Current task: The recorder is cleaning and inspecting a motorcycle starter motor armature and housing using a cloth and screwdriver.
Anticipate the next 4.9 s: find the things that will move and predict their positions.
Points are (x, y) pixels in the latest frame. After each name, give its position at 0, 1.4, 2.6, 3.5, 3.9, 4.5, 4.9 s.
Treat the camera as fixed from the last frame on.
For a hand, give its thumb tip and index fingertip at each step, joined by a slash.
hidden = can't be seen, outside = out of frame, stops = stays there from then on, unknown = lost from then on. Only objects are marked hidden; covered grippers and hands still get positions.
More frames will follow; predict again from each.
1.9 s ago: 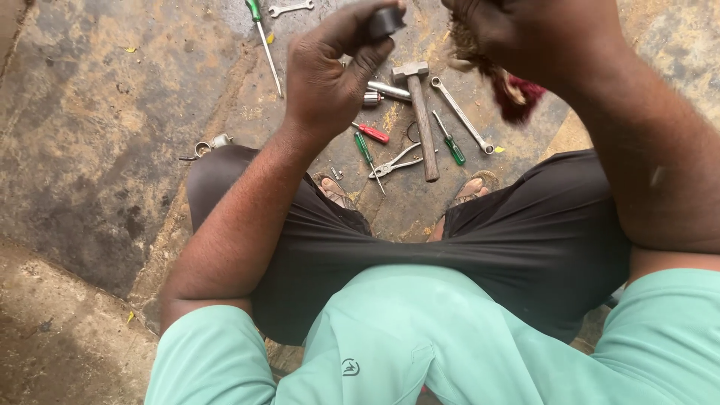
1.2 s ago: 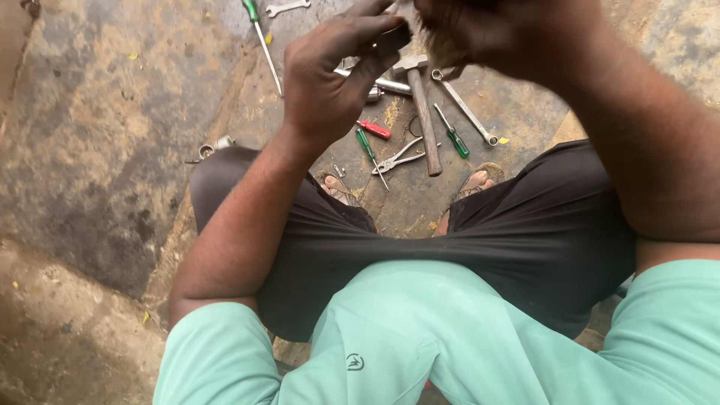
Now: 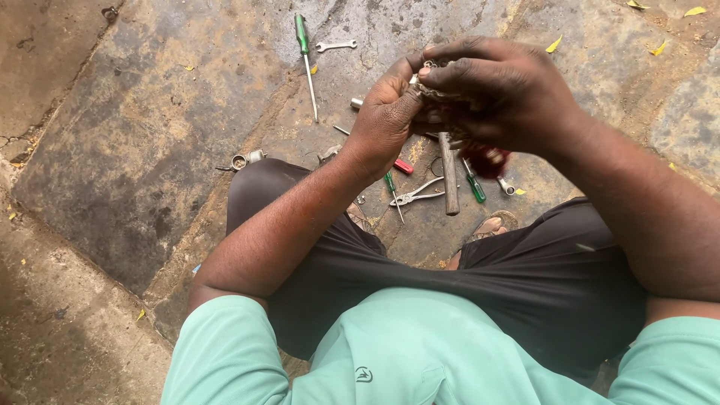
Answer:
black round starter motor housing part: (421, 88) (415, 74) (410, 83) (418, 87) (399, 85) (406, 83) (402, 78)
dirty maroon and beige rag: (470, 133) (435, 146) (425, 75) (441, 133) (423, 73) (465, 150) (412, 116)
left hand: (426, 83)/(437, 53) (400, 64)/(430, 49) (390, 53)/(410, 79) (409, 65)/(416, 83) (387, 52)/(406, 74) (394, 52)/(414, 76) (387, 53)/(406, 73)
right hand: (435, 117)/(431, 78) (424, 99)/(429, 80) (422, 102)/(409, 79) (433, 105)/(435, 98) (413, 103)/(403, 78) (414, 107)/(421, 95) (401, 120)/(408, 89)

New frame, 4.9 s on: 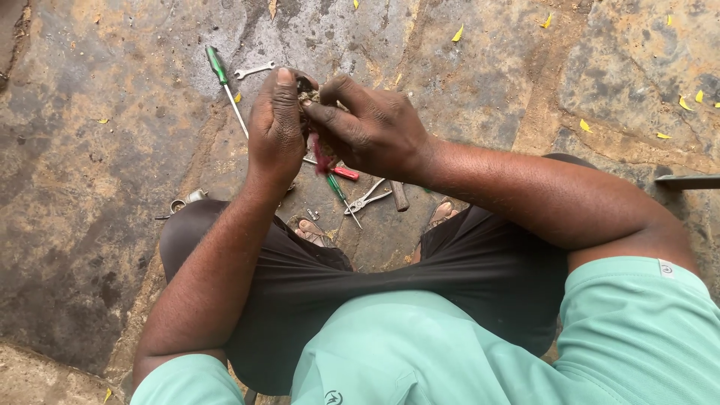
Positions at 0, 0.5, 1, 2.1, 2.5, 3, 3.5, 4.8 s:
black round starter motor housing part: (306, 96) (310, 96) (308, 101) (305, 118) (309, 110) hidden hidden (328, 133)
dirty maroon and beige rag: (321, 133) (314, 116) (328, 144) (317, 147) (309, 103) (350, 169) hidden (342, 161)
left hand: (283, 76)/(310, 90) (281, 77)/(316, 86) (277, 80)/(315, 84) (276, 82)/(324, 103) (279, 78)/(320, 100) (297, 86)/(318, 122) (312, 92)/(322, 113) (303, 94)/(337, 133)
right hand: (312, 138)/(308, 108) (313, 151)/(312, 133) (314, 135)/(302, 98) (311, 140)/(309, 119) (311, 136)/(309, 111) (321, 120)/(318, 100) (320, 137)/(316, 103) (320, 125)/(327, 109)

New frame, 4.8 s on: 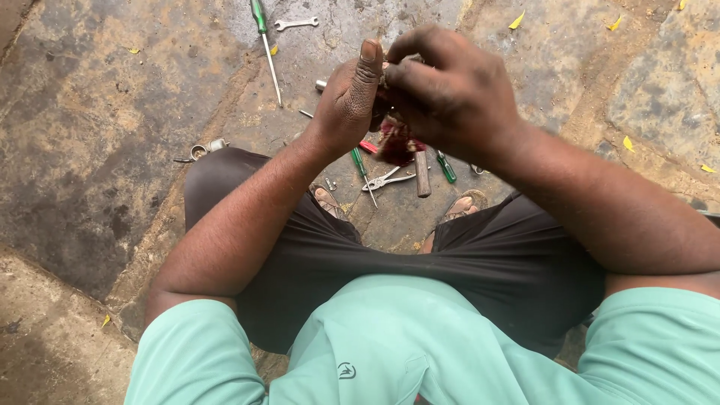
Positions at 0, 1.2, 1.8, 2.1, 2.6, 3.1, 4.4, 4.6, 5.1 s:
black round starter motor housing part: (382, 101) (389, 117) (386, 112) (384, 109) hidden hidden hidden hidden hidden
dirty maroon and beige rag: (396, 133) (415, 101) (393, 132) (389, 95) (380, 84) (401, 97) (400, 126) (375, 71) (396, 132)
left hand: (369, 53)/(388, 103) (379, 64)/(409, 100) (355, 45)/(399, 106) (352, 48)/(384, 115) (350, 49)/(383, 107) (358, 63)/(395, 100) (356, 76)/(373, 118) (339, 45)/(389, 93) (350, 42)/(377, 106)
right hand: (381, 90)/(393, 73) (407, 100)/(414, 80) (377, 106)/(381, 87) (390, 96)/(395, 83) (372, 109)/(380, 95) (374, 108)/(376, 92) (384, 92)/(401, 83) (379, 103)/(378, 82) (377, 97)/(374, 84)

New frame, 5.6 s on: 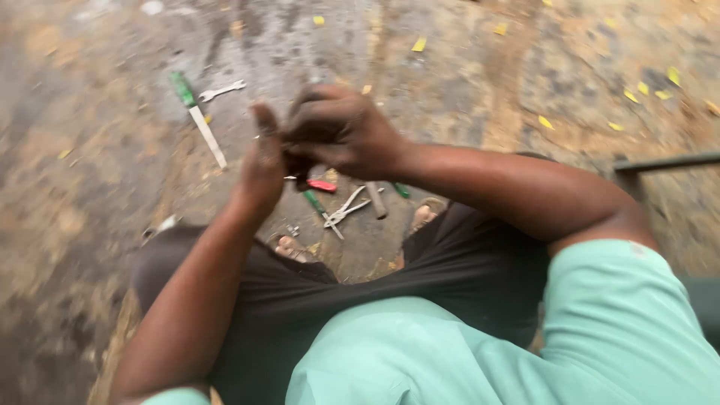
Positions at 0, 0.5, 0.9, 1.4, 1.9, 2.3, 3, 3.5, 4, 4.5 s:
black round starter motor housing part: hidden hidden (291, 144) (280, 130) (268, 128) (280, 124) (292, 128) (290, 124) (286, 128) (283, 127)
dirty maroon and beige rag: (300, 166) (289, 153) (316, 160) (327, 183) (335, 167) (346, 149) (352, 176) (295, 127) (324, 168) (307, 172)
left hand: (249, 112)/(302, 164) (244, 102)/(299, 147) (248, 109)/(296, 151) (236, 104)/(286, 105) (222, 106)/(285, 111) (237, 112)/(293, 106) (284, 131)/(298, 109) (265, 121)/(287, 107) (258, 127)/(286, 111) (266, 127)/(278, 111)
right hand: (290, 147)/(291, 139) (292, 160)/(303, 150) (315, 157)/(311, 146) (287, 153)/(283, 132) (329, 148)/(340, 140) (325, 105)/(321, 93) (291, 128)/(302, 117) (297, 130)/(301, 121) (298, 131)/(294, 122) (294, 136)/(284, 116)

